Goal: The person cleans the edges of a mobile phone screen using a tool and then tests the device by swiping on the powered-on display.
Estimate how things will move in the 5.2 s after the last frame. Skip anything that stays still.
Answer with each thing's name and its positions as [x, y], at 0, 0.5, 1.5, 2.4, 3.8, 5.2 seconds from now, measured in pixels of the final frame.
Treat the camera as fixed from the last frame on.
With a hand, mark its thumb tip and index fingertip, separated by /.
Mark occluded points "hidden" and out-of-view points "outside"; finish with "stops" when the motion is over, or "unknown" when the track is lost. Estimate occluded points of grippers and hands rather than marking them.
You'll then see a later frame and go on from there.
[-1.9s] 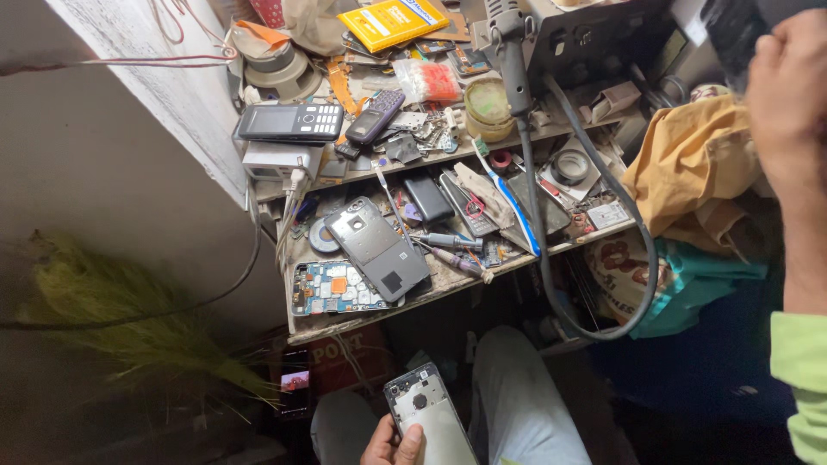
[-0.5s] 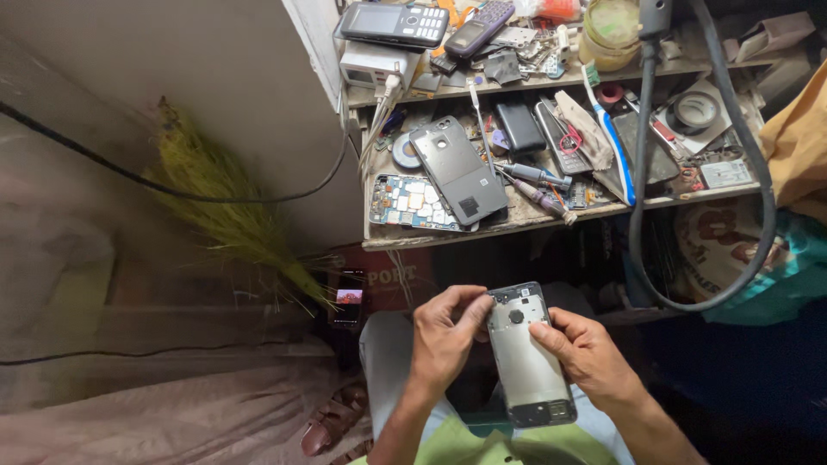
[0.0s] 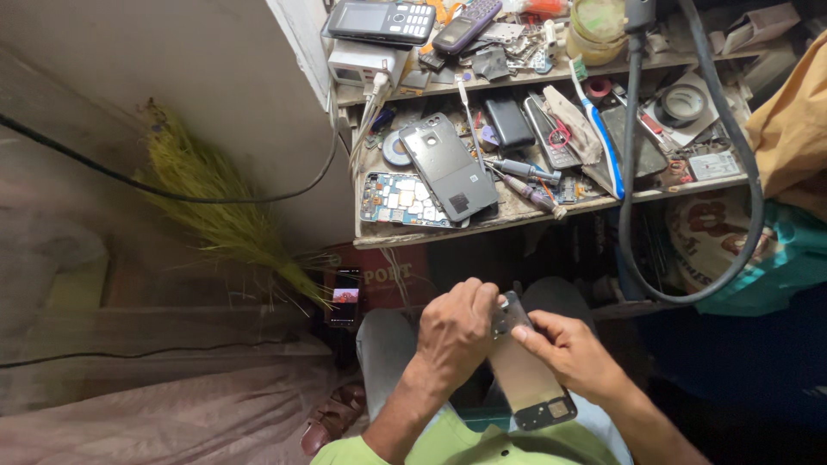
smartphone with back cover removed: [529, 363] [537, 357] [537, 365] [540, 368] [537, 316] [474, 330]
left hand: [500, 296]/[490, 295] [473, 328]/[465, 322] [502, 299]/[494, 302] [504, 302]/[498, 297] [500, 339]/[524, 359] [464, 317]/[482, 285]
right hand: [522, 333]/[514, 341] [544, 328]/[525, 329] [531, 334]/[520, 340] [532, 339]/[523, 346] [559, 317]/[534, 319] [555, 184]/[561, 171]

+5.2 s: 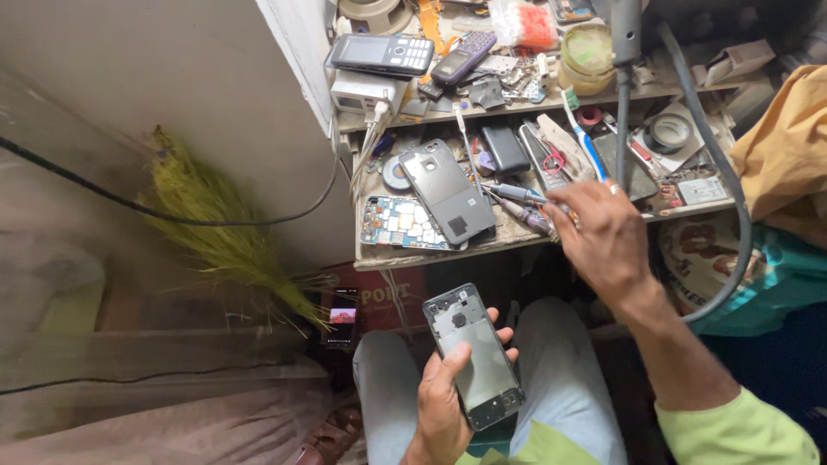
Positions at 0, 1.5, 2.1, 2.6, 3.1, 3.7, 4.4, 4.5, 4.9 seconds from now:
smartphone with back cover removed: [473, 357] [475, 364] [471, 371] [476, 376] [478, 377] [477, 375] [487, 370] stops
gray precision screwdriver: [516, 192] [541, 222] [623, 169] [542, 214] [531, 205] [563, 161] [564, 298] [557, 296] [539, 307]
left hand: [462, 344]/[480, 311] [461, 362]/[491, 322] [455, 367]/[485, 329] [455, 363]/[496, 333] [456, 365]/[497, 336] [455, 362]/[497, 335] [462, 353]/[503, 327] [463, 354]/[502, 327] [466, 358]/[495, 325]
right hand: [547, 212]/[553, 199] [528, 231]/[542, 215] [605, 174]/[630, 171] [529, 225]/[535, 202] [518, 214]/[532, 204] [548, 171]/[547, 165] [574, 280]/[567, 279] [559, 293]/[568, 278] [532, 307]/[545, 291]

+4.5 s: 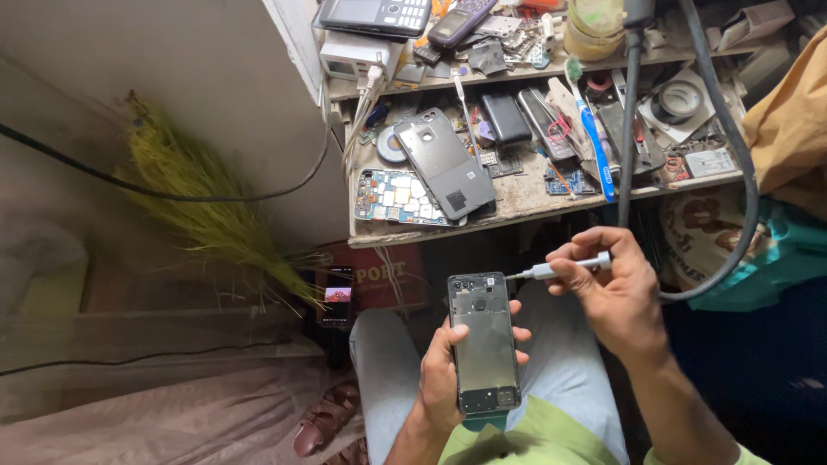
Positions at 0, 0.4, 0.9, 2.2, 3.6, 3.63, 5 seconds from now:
smartphone with back cover removed: [485, 342] [484, 344] [478, 339] [484, 303] [481, 310] [480, 311] [477, 331]
gray precision screwdriver: [558, 267] [540, 278] [533, 291] [533, 237] [566, 185] [567, 182] [528, 271]
left hand: [460, 326]/[500, 299] [463, 330]/[493, 297] [472, 337]/[488, 298] [473, 290]/[490, 259] [463, 294]/[489, 262] [463, 295]/[489, 262] [458, 318]/[488, 282]
right hand: [560, 264]/[569, 249] [532, 279]/[545, 263] [526, 300]/[528, 281] [519, 251]/[510, 223] [545, 202]/[549, 185] [548, 196]/[553, 181] [509, 282]/[504, 263]

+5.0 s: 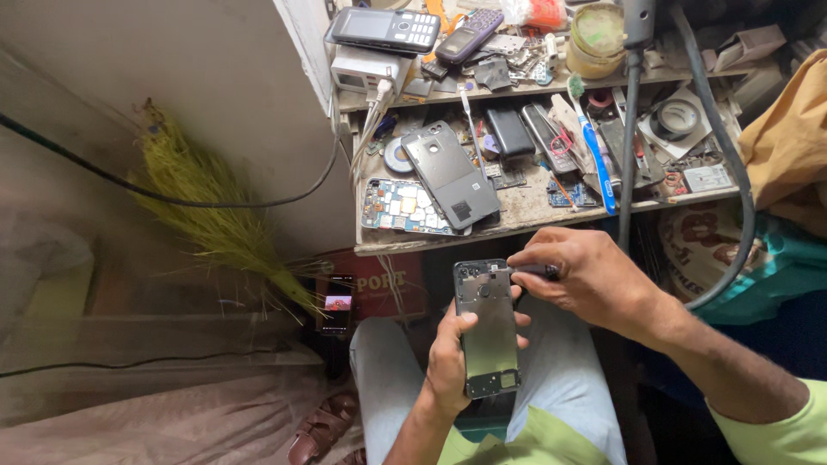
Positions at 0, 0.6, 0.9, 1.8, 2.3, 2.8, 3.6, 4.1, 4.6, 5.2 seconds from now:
smartphone with back cover removed: [487, 328] [489, 317] [491, 316] [503, 305] [502, 304] [498, 310] [487, 325] stops
gray precision screwdriver: [538, 270] [530, 265] [527, 263] [539, 250] [546, 242] [575, 191] [548, 239] [530, 273] [508, 276] [511, 275]
left hand: [469, 315]/[498, 281] [481, 309]/[498, 280] [484, 308]/[501, 276] [494, 294]/[510, 261] [493, 290]/[511, 260] [483, 296]/[507, 264] [470, 309]/[496, 279] [468, 313]/[498, 285] [475, 316]/[494, 288] [480, 312]/[492, 280]
right hand: [519, 280]/[514, 262] [522, 273]/[530, 250] [519, 277]/[532, 257] [530, 257]/[526, 232] [536, 254]/[528, 234] [559, 205]/[556, 188] [546, 193]/[541, 172] [512, 285]/[505, 263] [505, 287]/[506, 273] [505, 288]/[517, 276]

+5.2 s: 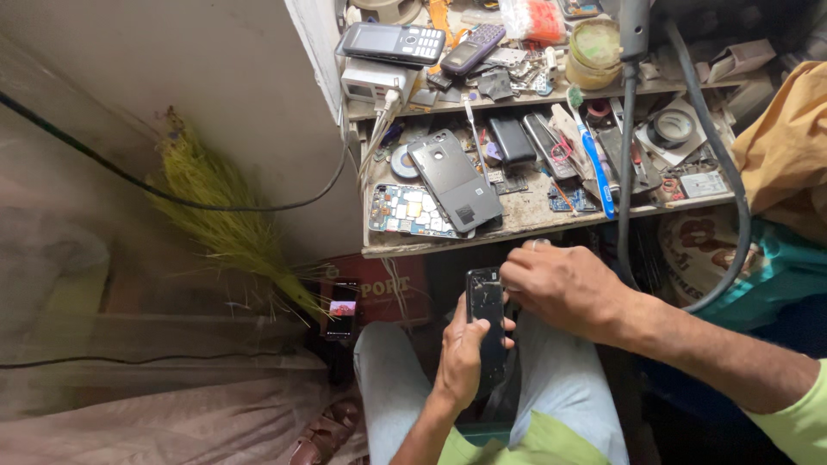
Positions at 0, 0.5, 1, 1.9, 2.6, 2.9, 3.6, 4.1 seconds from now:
gray precision screwdriver: [511, 282] [513, 282] [517, 275] [536, 263] hidden hidden [510, 276] [502, 277]
right hand: [505, 294]/[517, 283] [507, 296]/[514, 274] [512, 290]/[506, 259] [522, 275]/[522, 254] [544, 203]/[541, 194] [541, 195]/[535, 183] [493, 283]/[491, 265] [500, 285]/[513, 277]

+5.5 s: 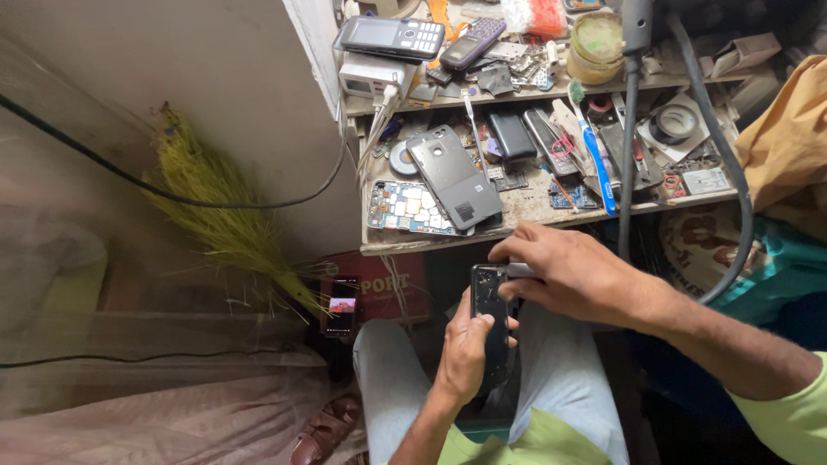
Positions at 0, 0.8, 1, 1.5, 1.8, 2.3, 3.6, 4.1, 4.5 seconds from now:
gray precision screwdriver: [519, 270] [524, 265] [528, 263] [555, 188] [535, 214] [498, 262] [501, 288] [502, 280] [497, 278]
left hand: [485, 315]/[495, 280] [485, 316]/[498, 282] [486, 316]/[501, 284] [474, 321]/[494, 291] [471, 322]/[491, 292] [464, 320]/[491, 295] [479, 322]/[488, 286] stops
right hand: [504, 285]/[498, 257] [513, 280]/[510, 260] [516, 277]/[514, 257] [553, 199]/[547, 184] [548, 199]/[545, 188] [518, 272]/[509, 249] [499, 304]/[494, 269] [498, 298]/[488, 263] [498, 294]/[492, 263]

